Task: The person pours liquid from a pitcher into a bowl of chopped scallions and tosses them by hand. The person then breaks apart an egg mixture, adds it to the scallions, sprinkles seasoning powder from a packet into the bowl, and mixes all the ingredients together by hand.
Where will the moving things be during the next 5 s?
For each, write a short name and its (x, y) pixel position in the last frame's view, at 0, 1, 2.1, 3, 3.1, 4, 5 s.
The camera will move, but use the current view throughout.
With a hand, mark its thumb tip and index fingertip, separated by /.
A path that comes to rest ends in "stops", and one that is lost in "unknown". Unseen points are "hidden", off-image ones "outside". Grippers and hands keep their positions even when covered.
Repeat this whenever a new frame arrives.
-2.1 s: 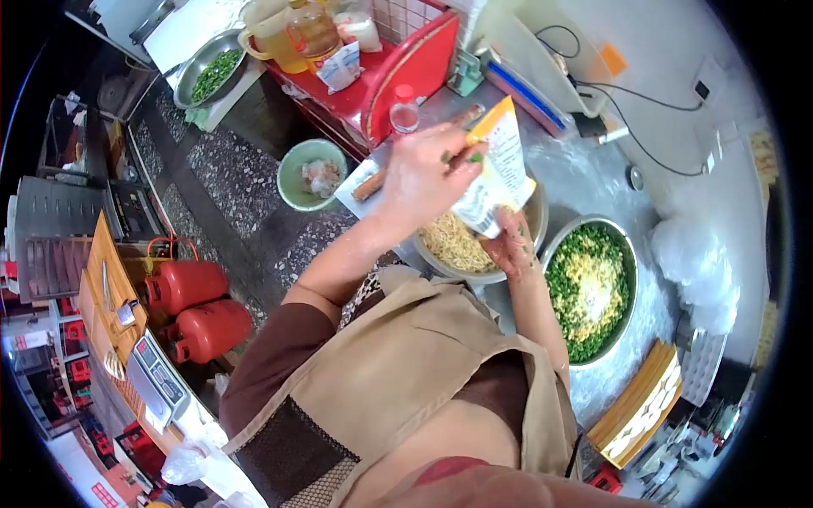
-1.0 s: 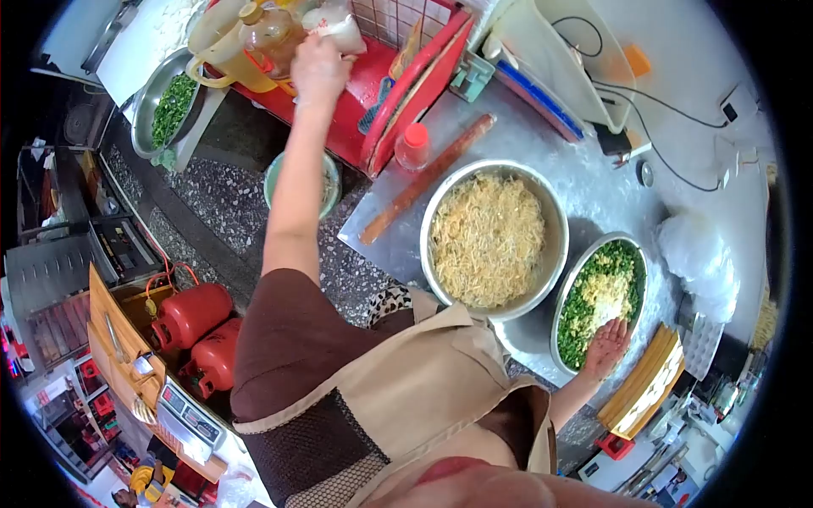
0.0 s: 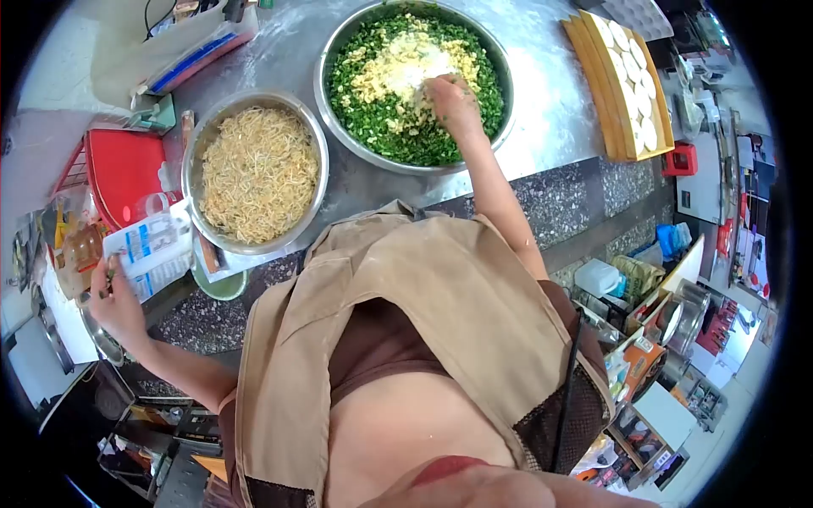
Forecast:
blue and white seasoning packet: (150, 250) (195, 207) (252, 159) (340, 92) (343, 89) (456, 46) (471, 50)
left hand: (114, 261)/(106, 257) (150, 223)/(145, 214) (202, 158)/(198, 144) (298, 66)/(302, 48) (303, 63)/(310, 43) outside (233, 144)/(242, 137)
right hand: (435, 91)/(432, 84) (446, 65)/(446, 62) (426, 71)/(419, 66) (426, 86)/(417, 81) (449, 69)/(440, 59) (477, 67)/(447, 46) (497, 66)/(508, 57)

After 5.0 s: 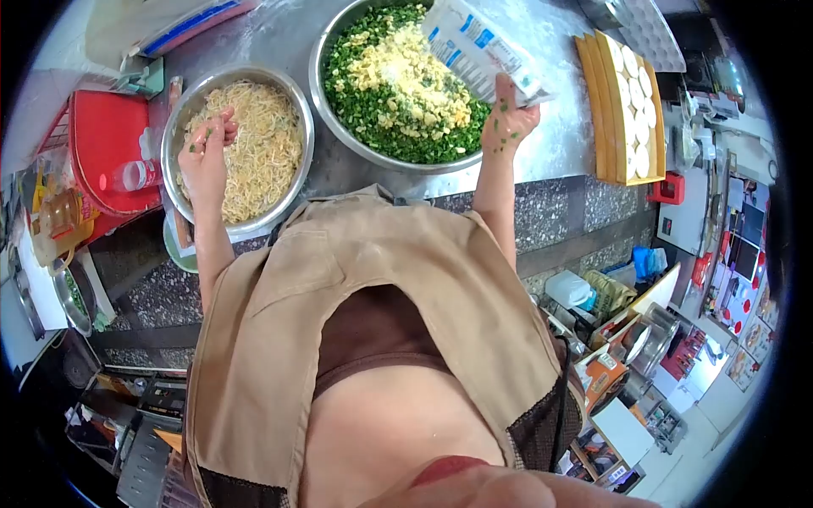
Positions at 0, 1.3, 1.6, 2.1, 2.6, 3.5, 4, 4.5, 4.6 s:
blue and white seasoning packet: (480, 53) (524, 80) (509, 72) (512, 71) (512, 72) (55, 257) (74, 205) hidden hidden
left hand: (216, 121)/(227, 114) (233, 119)/(241, 114) (237, 125)/(245, 118) (238, 126)/(245, 116) (250, 123)/(256, 115) (64, 276)/(53, 278) (59, 198)/(54, 195) (370, 45)/(366, 65) (386, 33)/(379, 55)
right hand: (506, 75)/(519, 67) (542, 101)/(553, 98) (529, 91)/(540, 88) (533, 90)/(541, 86) (538, 94)/(543, 88) (175, 159)/(179, 154) (435, 85)/(431, 82) (488, 44)/(474, 55) (475, 33)/(461, 46)

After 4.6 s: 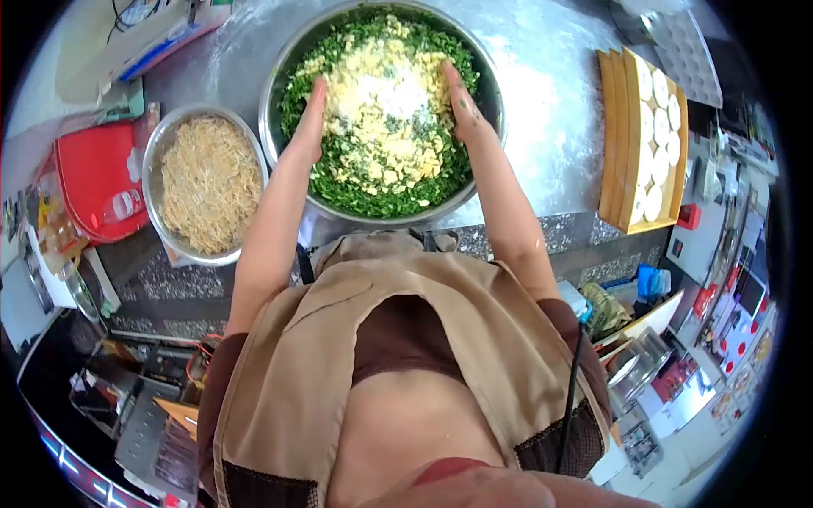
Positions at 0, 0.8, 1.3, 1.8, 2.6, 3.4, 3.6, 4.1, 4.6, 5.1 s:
chopped scallion and egg mixture: (381, 116) (377, 111) (376, 110) (373, 107) (380, 117) (379, 127) (378, 128) (381, 140) stops
left hand: (331, 75)/(338, 88) (325, 109)/(344, 106) (321, 130)/(351, 127) (305, 123)/(309, 119) (341, 71)/(325, 72) (353, 63)/(327, 69) (355, 84)/(350, 84) (369, 94)/(367, 86) (372, 40)/(365, 42) (364, 177)/(383, 127)
right hand: (451, 61)/(443, 69) (462, 95)/(437, 92) (443, 134)/(419, 132) (429, 95)/(452, 90) (392, 64)/(419, 55) (363, 94)/(381, 63) (373, 112)/(397, 78) (376, 134)/(404, 107) (411, 38)/(414, 43) (407, 173)/(387, 110)

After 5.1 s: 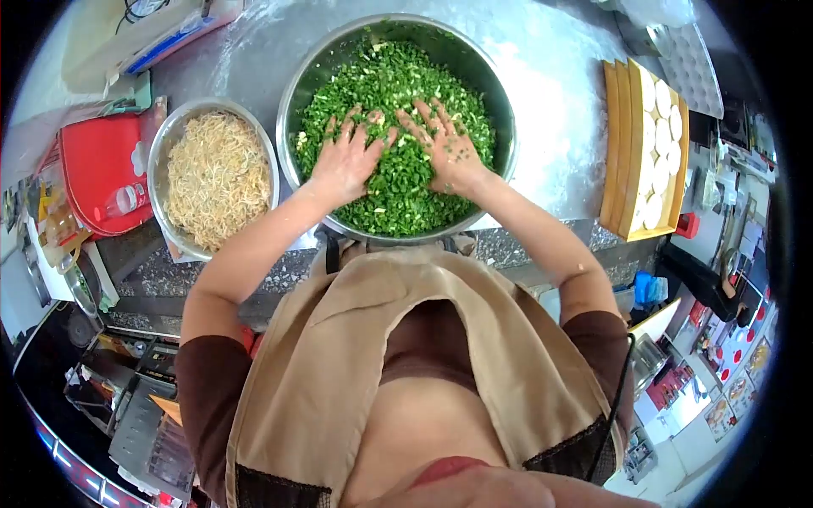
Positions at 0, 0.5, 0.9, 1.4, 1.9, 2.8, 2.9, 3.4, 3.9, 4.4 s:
left hand: (376, 179)/(397, 130) (355, 139)/(310, 110) (378, 104)/(366, 102) (365, 106)/(353, 104) (376, 67)/(374, 68) (391, 92)/(397, 99) (365, 104)/(373, 107) (379, 99)/(384, 107) (362, 100)/(379, 110) (341, 121)/(367, 128)
right hand: (418, 176)/(402, 113) (446, 106)/(461, 74) (407, 94)/(425, 79) (379, 122)/(390, 98) (430, 76)/(429, 73) (435, 103)/(426, 87) (452, 114)/(448, 102) (440, 109)/(437, 99) (448, 109)/(431, 111) (455, 137)/(444, 137)

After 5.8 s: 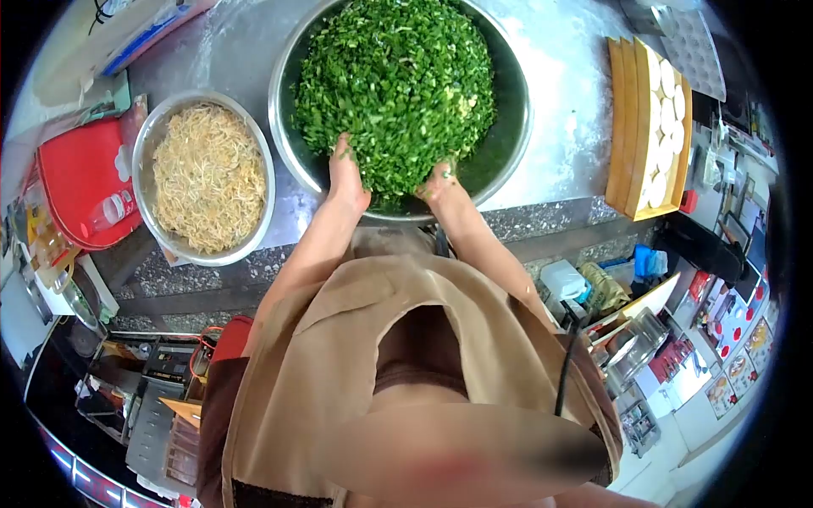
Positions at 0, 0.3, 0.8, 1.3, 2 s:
chopped scallion and egg mixture: (394, 94) (396, 104) (393, 89) (387, 98) (374, 101)
left hand: (349, 131)/(372, 125) (353, 130)/(374, 119) (337, 119)/(337, 122) (342, 58)/(315, 66) (339, 87)/(319, 93)
right hand: (435, 128)/(404, 124) (468, 115)/(442, 110) (449, 40)/(444, 28) (420, 113)/(424, 100) (388, 99)/(409, 68)

